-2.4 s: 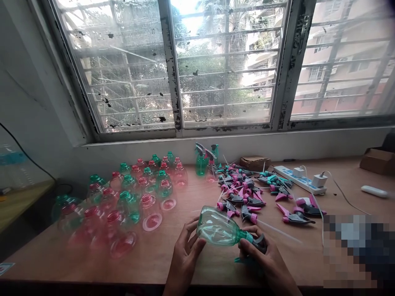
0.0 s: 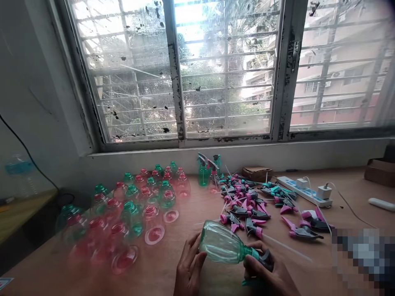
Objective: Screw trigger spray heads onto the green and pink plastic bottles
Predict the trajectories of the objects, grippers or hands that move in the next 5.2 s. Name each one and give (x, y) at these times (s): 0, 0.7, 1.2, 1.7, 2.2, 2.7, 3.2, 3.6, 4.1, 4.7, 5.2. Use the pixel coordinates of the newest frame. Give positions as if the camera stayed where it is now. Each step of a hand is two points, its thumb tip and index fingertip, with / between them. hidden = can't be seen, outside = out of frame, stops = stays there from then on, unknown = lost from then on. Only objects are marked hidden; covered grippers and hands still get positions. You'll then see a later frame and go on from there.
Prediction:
left hand: (205, 249)/(207, 233) (207, 255)/(203, 239) (210, 254)/(202, 236) (211, 260)/(200, 239) (216, 266)/(201, 233) (217, 266)/(204, 236) (209, 260)/(203, 240) (203, 255)/(203, 238) (204, 254)/(201, 239) (211, 255)/(204, 233) (214, 259)/(204, 236)

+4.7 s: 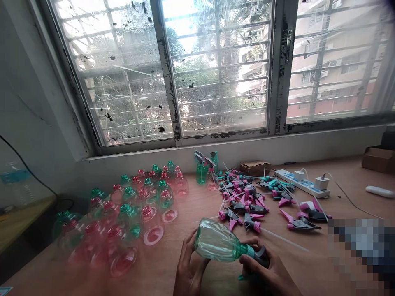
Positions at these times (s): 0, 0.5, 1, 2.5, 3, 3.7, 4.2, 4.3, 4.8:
left hand: (208, 253)/(201, 232) (211, 257)/(201, 235) (208, 255)/(201, 232) (207, 254)/(202, 235) (207, 254)/(203, 234) (212, 261)/(201, 235) (211, 258)/(200, 233) (213, 260)/(200, 233) (212, 262)/(199, 235)

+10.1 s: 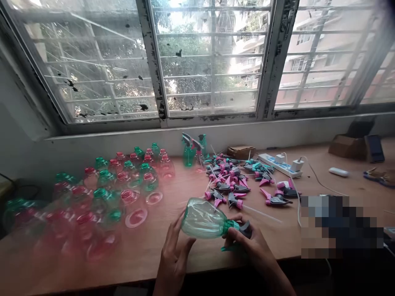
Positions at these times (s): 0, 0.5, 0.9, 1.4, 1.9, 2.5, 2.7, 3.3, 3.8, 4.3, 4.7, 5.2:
left hand: (190, 236)/(187, 214) (197, 231)/(193, 214) (196, 232)/(195, 214) (195, 231)/(191, 213) (194, 231)/(190, 213) (192, 232)/(187, 216) (190, 230)/(188, 218) (191, 232)/(187, 213) (194, 234)/(189, 210) (193, 234)/(187, 213) stops

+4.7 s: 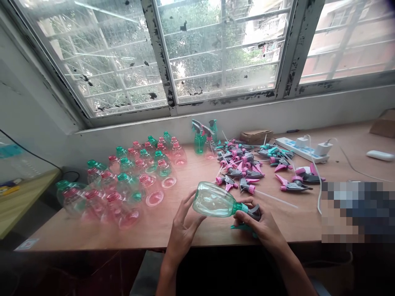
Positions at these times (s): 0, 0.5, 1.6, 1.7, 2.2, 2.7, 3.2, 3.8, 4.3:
left hand: (203, 214)/(198, 195) (201, 214)/(196, 196) (204, 216)/(196, 197) (204, 216)/(196, 195) (205, 216)/(197, 196) (202, 216)/(196, 196) (203, 216)/(196, 196) (202, 215)/(195, 200) (200, 212)/(196, 203)
right hand: (237, 211)/(238, 206) (235, 212)/(235, 207) (233, 214)/(234, 217) (234, 215)/(234, 217) (235, 214)/(235, 213) (236, 214)/(235, 212) (234, 214)/(234, 213) (233, 215)/(234, 212) (230, 217)/(231, 209)

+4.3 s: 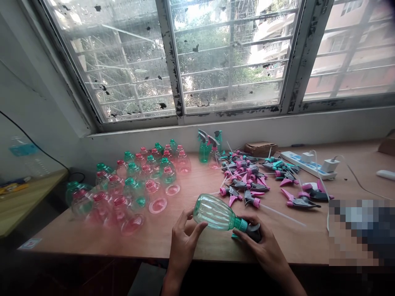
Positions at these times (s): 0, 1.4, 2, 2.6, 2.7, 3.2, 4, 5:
left hand: (205, 221)/(201, 211) (210, 228)/(199, 206) (208, 226)/(201, 204) (209, 229)/(198, 204) stops

